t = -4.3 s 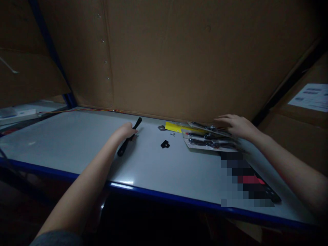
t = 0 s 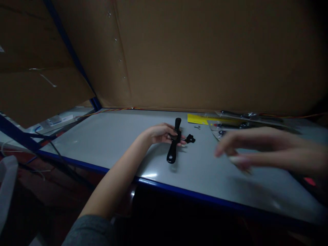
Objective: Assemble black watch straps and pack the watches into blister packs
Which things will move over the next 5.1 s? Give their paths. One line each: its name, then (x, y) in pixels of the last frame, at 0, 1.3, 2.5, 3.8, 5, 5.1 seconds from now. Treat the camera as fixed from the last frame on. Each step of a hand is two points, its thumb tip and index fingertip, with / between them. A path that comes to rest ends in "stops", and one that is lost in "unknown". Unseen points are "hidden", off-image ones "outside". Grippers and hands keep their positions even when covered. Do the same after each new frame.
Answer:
black two-handled spokeshave body: (175, 139) (181, 142) (183, 148) (182, 142) (185, 146) (185, 145)
flat metal blade: (175, 136) (181, 136) hidden hidden hidden hidden
small black cap plate: (190, 139) (202, 125) (185, 144) (182, 139) (185, 143) (185, 143)
small silver screw: (197, 127) hidden hidden (187, 134) hidden hidden
left hand: (177, 136)/(183, 134) (183, 140)/(192, 134) (189, 143)/(197, 138) (181, 131)/(191, 135) (183, 129)/(194, 133) (183, 129)/(194, 133)

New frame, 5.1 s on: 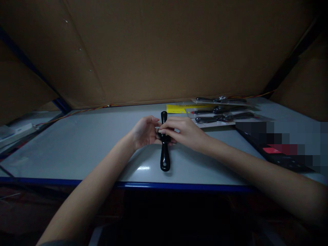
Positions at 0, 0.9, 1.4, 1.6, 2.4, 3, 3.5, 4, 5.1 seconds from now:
left hand: (160, 123)/(172, 125) (162, 120)/(174, 125) (161, 118)/(172, 125) (161, 119)/(173, 125) (158, 116)/(171, 123) stops
right hand: (163, 132)/(161, 134) (161, 134)/(163, 135) (163, 133)/(163, 132) (162, 132)/(164, 133) (163, 131)/(165, 130) (162, 129)/(163, 128) (162, 124)/(169, 133) (162, 129)/(170, 134) (171, 128)/(161, 129)

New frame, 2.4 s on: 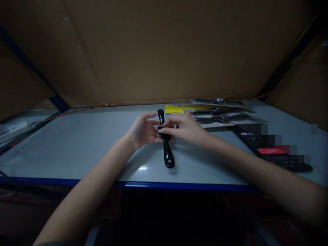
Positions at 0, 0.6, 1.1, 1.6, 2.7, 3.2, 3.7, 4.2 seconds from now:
right hand: (162, 131)/(164, 130) (161, 129)/(162, 128) (161, 124)/(168, 133) (161, 129)/(169, 134) (170, 128)/(161, 129) (169, 129)/(160, 130) (167, 131)/(161, 131) (165, 130)/(163, 130)

